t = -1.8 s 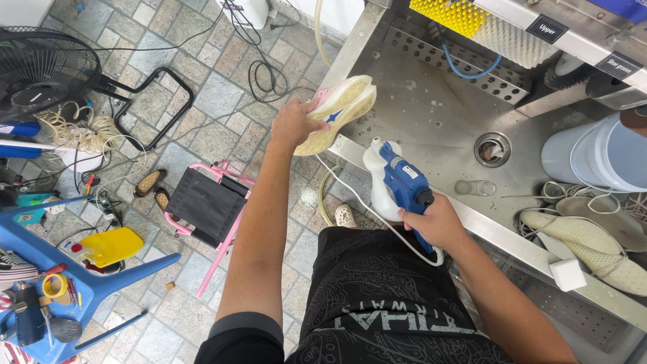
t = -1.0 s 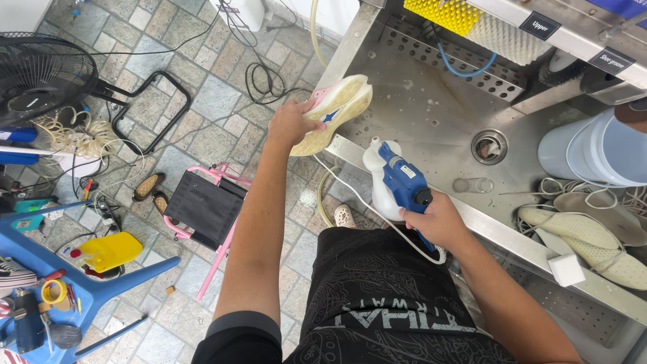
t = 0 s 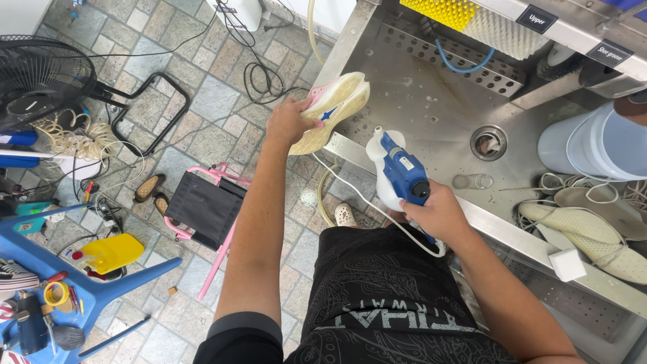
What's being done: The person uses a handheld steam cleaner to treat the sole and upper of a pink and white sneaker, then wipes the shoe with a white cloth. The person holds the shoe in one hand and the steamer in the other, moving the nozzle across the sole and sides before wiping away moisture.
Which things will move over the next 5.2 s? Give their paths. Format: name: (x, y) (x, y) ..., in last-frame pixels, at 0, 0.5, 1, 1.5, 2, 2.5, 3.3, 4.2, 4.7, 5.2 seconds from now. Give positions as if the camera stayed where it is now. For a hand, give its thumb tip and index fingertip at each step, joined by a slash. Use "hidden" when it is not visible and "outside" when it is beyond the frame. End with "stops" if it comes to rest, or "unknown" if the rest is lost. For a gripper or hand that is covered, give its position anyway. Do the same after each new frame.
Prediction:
blue and white handheld steam cleaner gun: (399, 174) (404, 171) (409, 165) (411, 160) (406, 162) (403, 163) (404, 163) (403, 161) (403, 161) (396, 164)
right hand: (401, 203)/(406, 196) (403, 203)/(406, 200) (406, 196)/(410, 193) (409, 192)/(412, 189) (406, 195)/(408, 194) (403, 195)/(407, 193) stops

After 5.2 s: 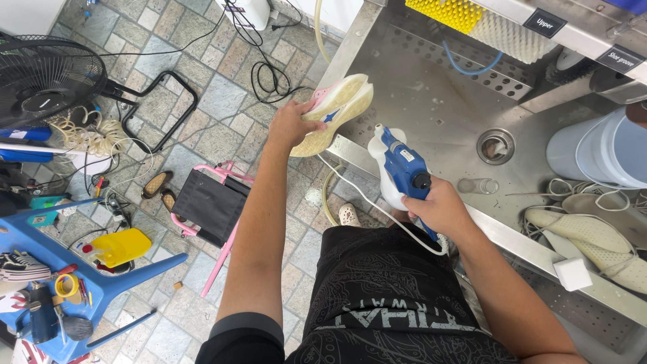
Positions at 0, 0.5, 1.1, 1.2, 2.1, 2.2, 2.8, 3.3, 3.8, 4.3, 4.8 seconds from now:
pink and white sneaker: (333, 113) (332, 113) (329, 103) (327, 96) stops
blue and white handheld steam cleaner gun: (401, 168) (401, 167) (404, 167) (403, 164) (400, 146) (398, 146) (394, 149) (386, 161) (389, 160) (392, 160) (395, 167)
left hand: (327, 131)/(315, 101) (326, 131)/(314, 100) (315, 123)/(310, 98) (320, 118)/(308, 95) (318, 114)/(314, 94) (317, 115)/(314, 94) (317, 119)/(313, 95) (317, 121)/(313, 95) (318, 122)/(313, 95) (314, 116)/(312, 95) (309, 111)/(309, 86)
right hand: (404, 199)/(407, 195) (405, 198)/(408, 196) (406, 200)/(410, 197) (405, 198)/(410, 195) (402, 180)/(406, 178) (401, 181)/(406, 180) (398, 182)/(402, 181) (393, 194)/(396, 193) (392, 194)/(394, 194) (395, 194)/(399, 197) (399, 199)/(403, 202)

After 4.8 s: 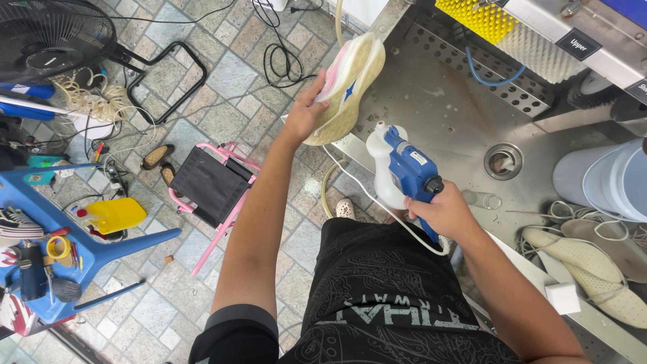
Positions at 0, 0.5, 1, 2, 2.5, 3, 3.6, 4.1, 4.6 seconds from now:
pink and white sneaker: (347, 88) (352, 83) (316, 57) (305, 101) (316, 98) (319, 99) stops
blue and white handheld steam cleaner gun: (408, 170) (425, 177) (439, 177) (412, 166) (403, 160) (400, 158) (398, 156) (396, 156) (396, 151)
left hand: (327, 102)/(329, 77) (371, 81)/(333, 45) (309, 64)/(299, 51) (280, 116)/(252, 107) (292, 119)/(269, 108) (294, 121)/(272, 110) (301, 125)/(281, 107) (312, 116)/(303, 98) (310, 115)/(302, 98)
right hand: (409, 202)/(412, 206) (421, 209)/(422, 210) (428, 208)/(428, 200) (411, 198)/(412, 198) (404, 194)/(407, 195) (401, 193)/(405, 197) (401, 192)/(404, 193) (399, 189)/(402, 187) (398, 186)/(403, 186)

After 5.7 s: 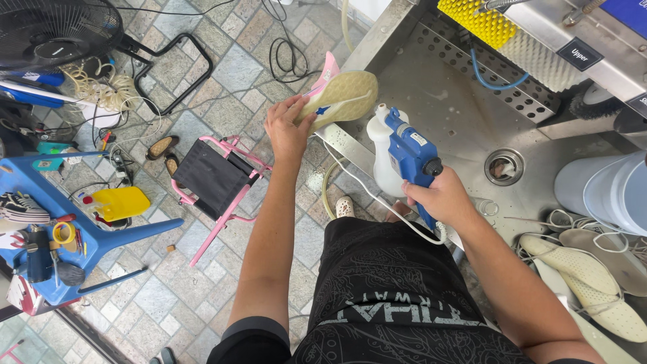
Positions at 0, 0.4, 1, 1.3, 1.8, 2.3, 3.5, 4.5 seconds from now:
pink and white sneaker: (331, 100) (330, 100) (330, 101) (331, 101) (328, 99) (326, 100) (327, 100) (319, 91)
blue and white handheld steam cleaner gun: (407, 152) (410, 153) (420, 154) (424, 151) (427, 147) (426, 146) (401, 162) (435, 182)
left hand: (315, 118)/(306, 99) (313, 118)/(305, 100) (312, 119)/(304, 101) (313, 120)/(303, 100) (307, 119)/(298, 100) (304, 122)/(295, 104) (312, 121)/(298, 102) (323, 108)/(289, 80)
right hand: (406, 187)/(408, 189) (407, 188)/(409, 190) (417, 188)/(417, 188) (417, 184)/(417, 182) (422, 182)/(421, 178) (421, 181)/(421, 179) (405, 194)/(409, 192) (430, 220)/(429, 209)

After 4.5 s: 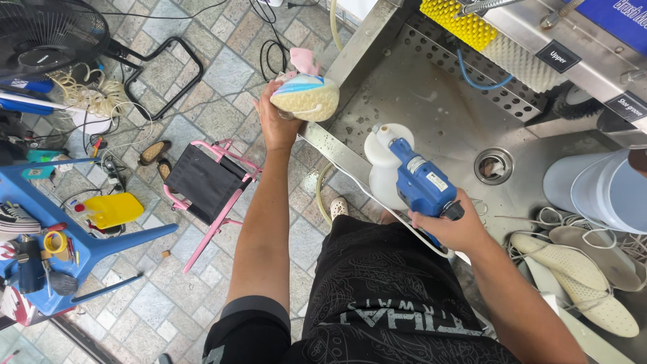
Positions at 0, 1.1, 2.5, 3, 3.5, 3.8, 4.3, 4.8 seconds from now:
pink and white sneaker: (304, 93) (312, 96) (290, 74) (326, 55) (346, 65) (338, 57) (360, 66) (430, 108)
white sponge block: (550, 301) (550, 301) (550, 301) (550, 301) (550, 301) (550, 301) (502, 171) (513, 235)
left hand: (309, 110)/(275, 82) (307, 115)/(280, 87) (276, 90)/(283, 70) (313, 74)/(321, 51) (334, 85)/(338, 54) (329, 83)/(337, 56) (341, 61)/(359, 53) (415, 100)/(425, 88)

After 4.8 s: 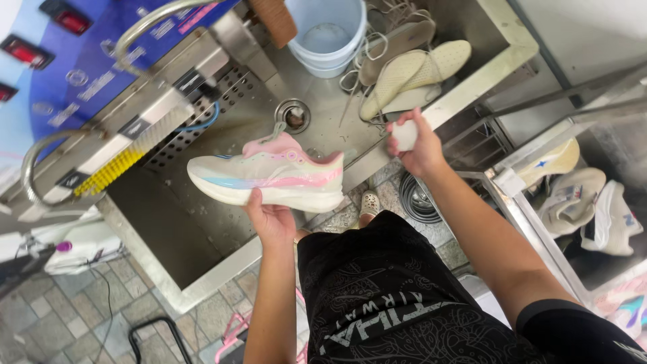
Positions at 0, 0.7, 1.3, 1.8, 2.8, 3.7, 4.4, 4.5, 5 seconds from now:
pink and white sneaker: (268, 175) (302, 191) (266, 221) (238, 240) (221, 249) (217, 252) (211, 254) stops
white sponge block: (405, 134) (339, 155) (270, 183) (210, 230) (209, 267) (210, 266) (181, 268) (195, 272) (223, 277)
left hand: (255, 192)/(251, 171) (284, 233)/(269, 230) (300, 250)/(256, 229) (285, 258)/(240, 247) (272, 260)/(223, 257) (269, 259)/(221, 257) (261, 255)/(217, 262) (259, 256)/(217, 263) (259, 255)/(212, 265)
right hand: (417, 111)/(404, 123) (333, 155)/(334, 144) (280, 171)/(279, 158) (236, 207)/(226, 202) (241, 239)/(228, 246) (238, 236)/(227, 240) (219, 235)/(208, 239) (233, 242)/(222, 245) (250, 250)/(238, 251)

